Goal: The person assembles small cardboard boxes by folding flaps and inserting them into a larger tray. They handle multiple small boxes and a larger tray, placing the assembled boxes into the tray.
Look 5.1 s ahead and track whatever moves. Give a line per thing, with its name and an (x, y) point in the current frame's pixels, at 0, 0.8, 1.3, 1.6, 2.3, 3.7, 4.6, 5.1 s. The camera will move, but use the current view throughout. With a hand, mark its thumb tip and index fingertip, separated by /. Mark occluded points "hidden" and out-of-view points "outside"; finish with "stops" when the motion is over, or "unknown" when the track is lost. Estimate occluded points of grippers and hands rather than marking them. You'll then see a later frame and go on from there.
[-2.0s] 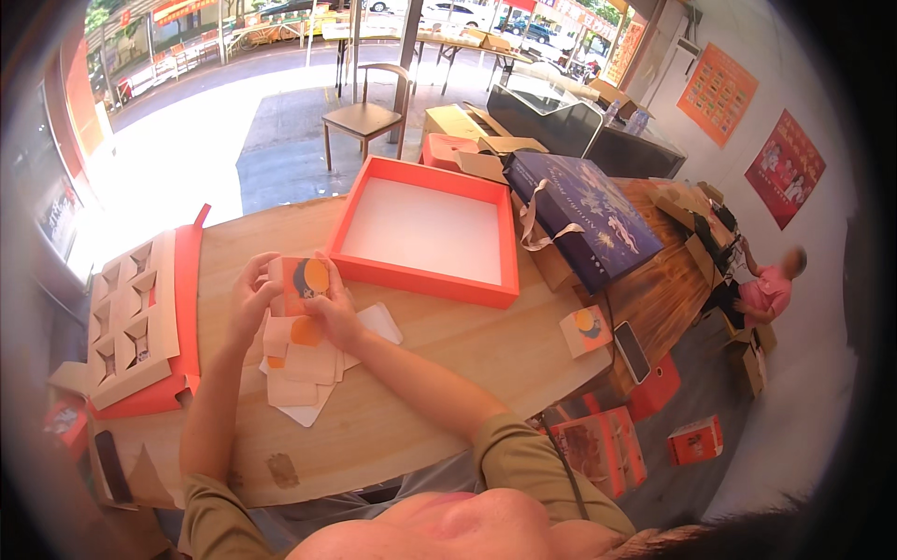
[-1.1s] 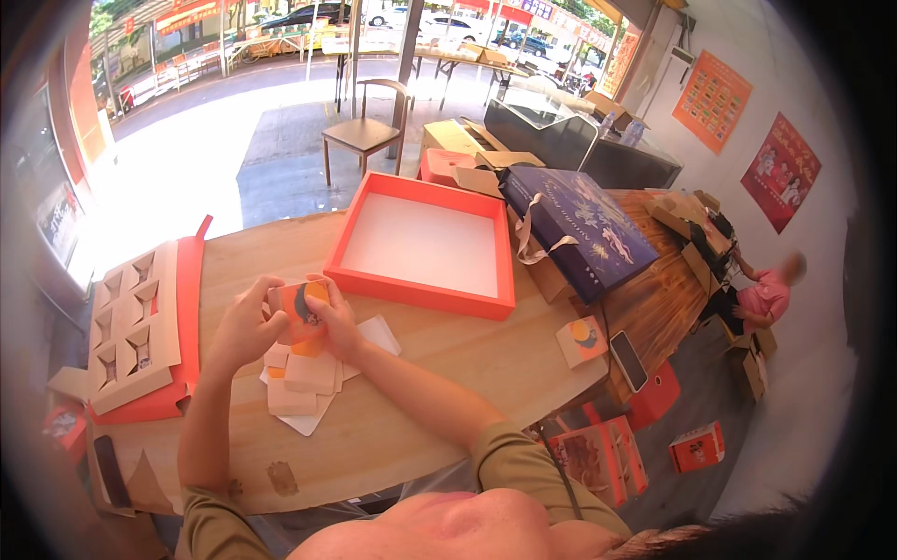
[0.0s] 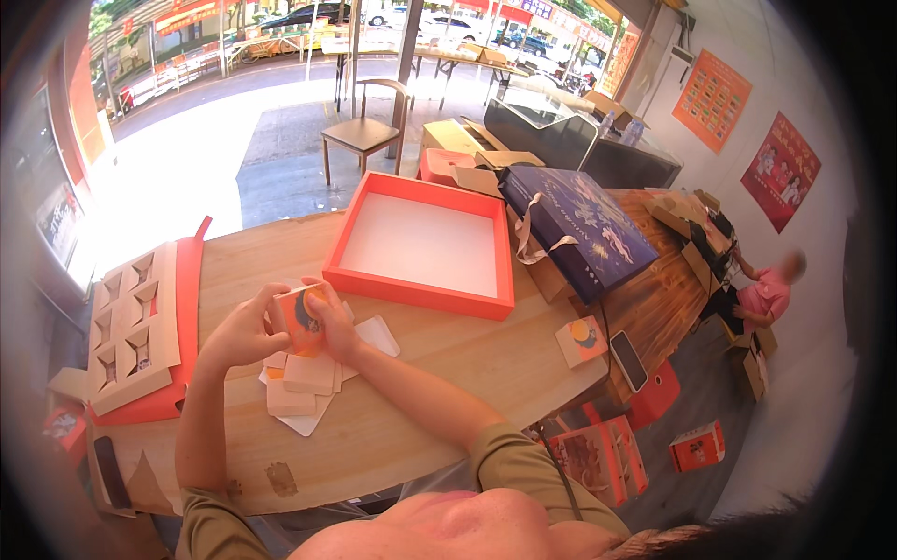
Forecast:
small orange cardboard box with moon print: (303, 315) (301, 308) (301, 306) (302, 306) (299, 310) (295, 281) (293, 290) (298, 288)
left hand: (287, 335)/(285, 291) (275, 324)/(279, 279) (288, 309)/(281, 278) (274, 313)/(278, 284) (237, 273)/(248, 278) (267, 303)/(272, 289) (276, 304)/(282, 294) (281, 303)/(280, 288)
right hand: (312, 293)/(302, 281) (320, 283)/(307, 276) (319, 283)/(306, 276) (321, 283)/(307, 277) (323, 298)/(297, 284) (289, 305)/(282, 290) (290, 314)/(286, 302) (297, 308)/(292, 293)

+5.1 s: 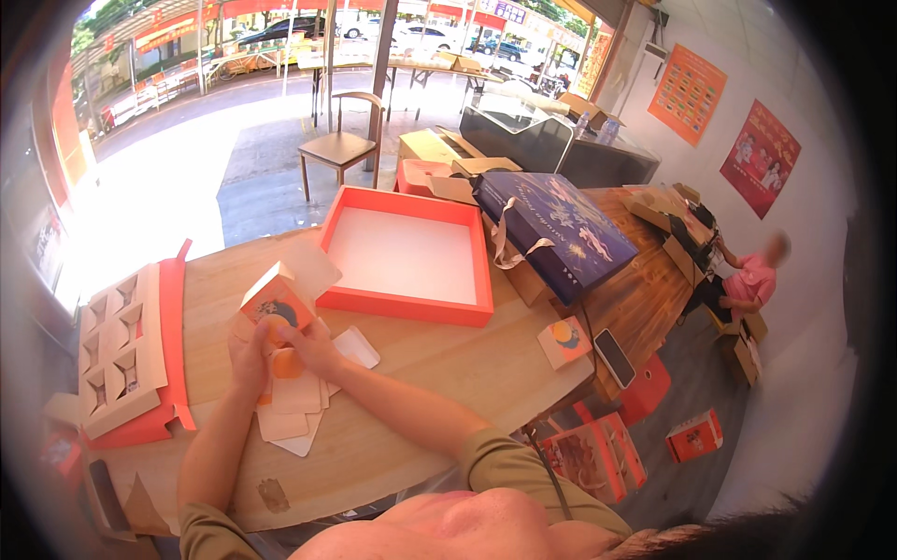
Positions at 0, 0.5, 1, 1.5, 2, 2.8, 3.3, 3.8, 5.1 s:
small orange cardboard box with moon print: (278, 305) (284, 299) (284, 301) (287, 298) (284, 299) (289, 298) (273, 313) (270, 318) (273, 328)
left hand: (262, 321)/(260, 305) (229, 319)/(244, 318) (265, 329)/(278, 319) (279, 331)/(280, 321) (274, 327)/(272, 317) (255, 304)/(267, 318) (262, 309)/(271, 306) (257, 313)/(254, 290) (278, 323)/(268, 304)
right hand: (277, 324)/(273, 310) (284, 314)/(284, 300) (288, 309)/(283, 299) (295, 309)/(287, 298) (300, 303)/(287, 296) (299, 306)/(287, 308) (285, 323)/(284, 321) (278, 331)/(277, 328) (271, 350)/(274, 349)

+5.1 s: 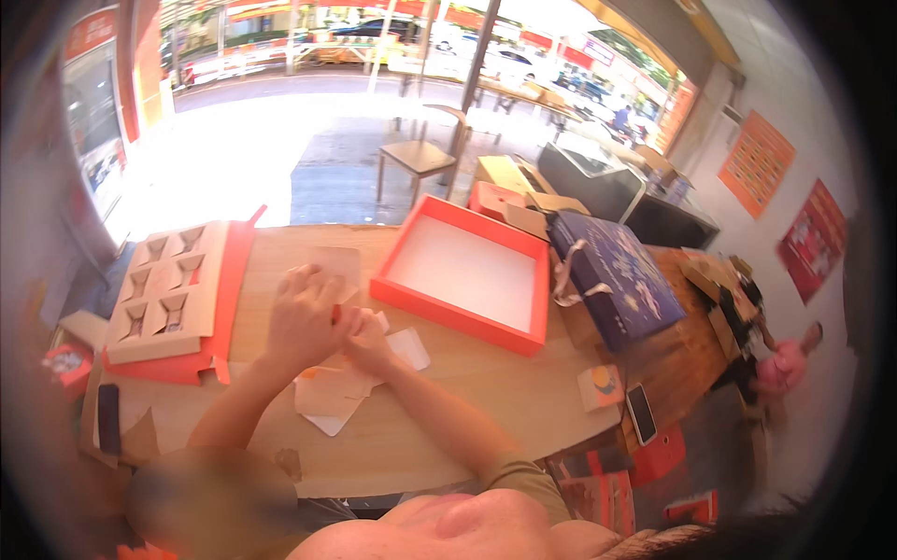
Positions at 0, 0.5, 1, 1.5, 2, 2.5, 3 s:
small orange cardboard box with moon print: (334, 311) (324, 315) (318, 310) (323, 317) (322, 329) (333, 328) (335, 319)
left hand: (343, 307)/(337, 288) (325, 296)/(329, 280) (296, 275)/(302, 257) (300, 290)/(299, 276) (315, 310)/(314, 300) (340, 289)/(343, 263) (601, 309)/(613, 259)
right hand: (324, 331)/(326, 332) (324, 322)/(323, 330) (337, 305)/(326, 315) (336, 316)/(350, 275) (331, 316)/(323, 293) (334, 320)/(327, 290) (326, 325)/(324, 297)

